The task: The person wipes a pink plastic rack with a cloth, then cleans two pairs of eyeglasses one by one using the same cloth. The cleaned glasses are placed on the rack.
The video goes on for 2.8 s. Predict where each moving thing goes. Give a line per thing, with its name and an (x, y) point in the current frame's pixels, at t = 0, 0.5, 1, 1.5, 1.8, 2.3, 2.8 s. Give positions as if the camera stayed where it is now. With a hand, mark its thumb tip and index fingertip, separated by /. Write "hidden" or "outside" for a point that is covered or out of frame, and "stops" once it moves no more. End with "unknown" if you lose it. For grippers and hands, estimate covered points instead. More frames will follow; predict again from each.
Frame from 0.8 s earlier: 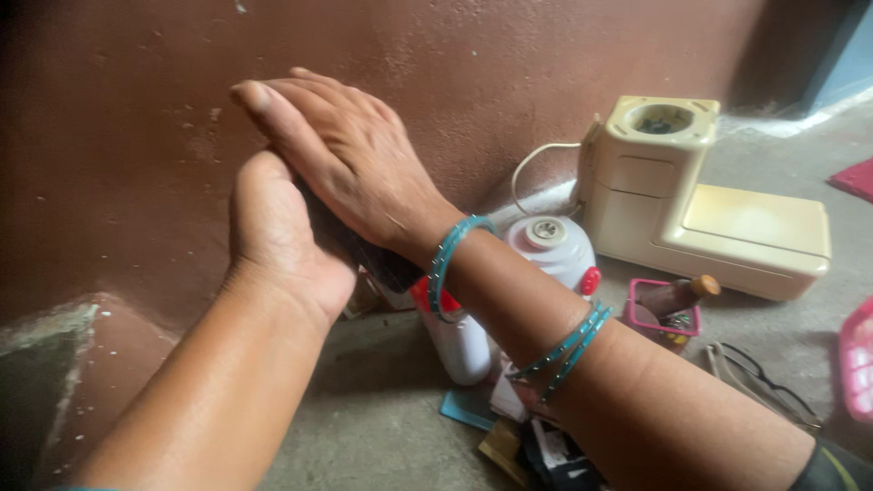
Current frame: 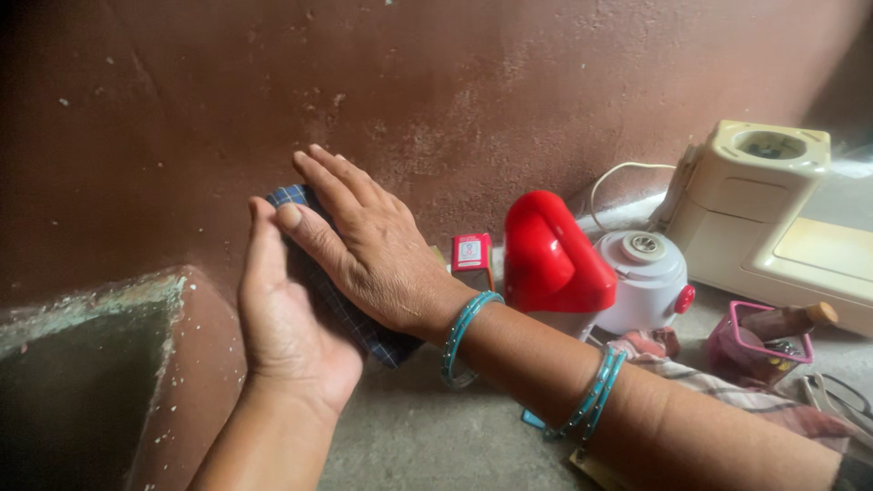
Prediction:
folded blue checked cloth: (325, 288) (184, 275) (240, 306) (182, 282) (172, 285) (78, 294) (11, 297)
left hand: (252, 208)/(327, 184) (84, 249)/(199, 214) (160, 241)/(241, 245) (115, 261)/(183, 257) (88, 291)/(173, 324) outside/(41, 263) outside/(25, 205)
right hand: (287, 223)/(303, 150) (216, 352)/(216, 250) (158, 230)/(199, 244) (151, 236)/(143, 267) (127, 199)/(122, 230) outside/(34, 222) outside

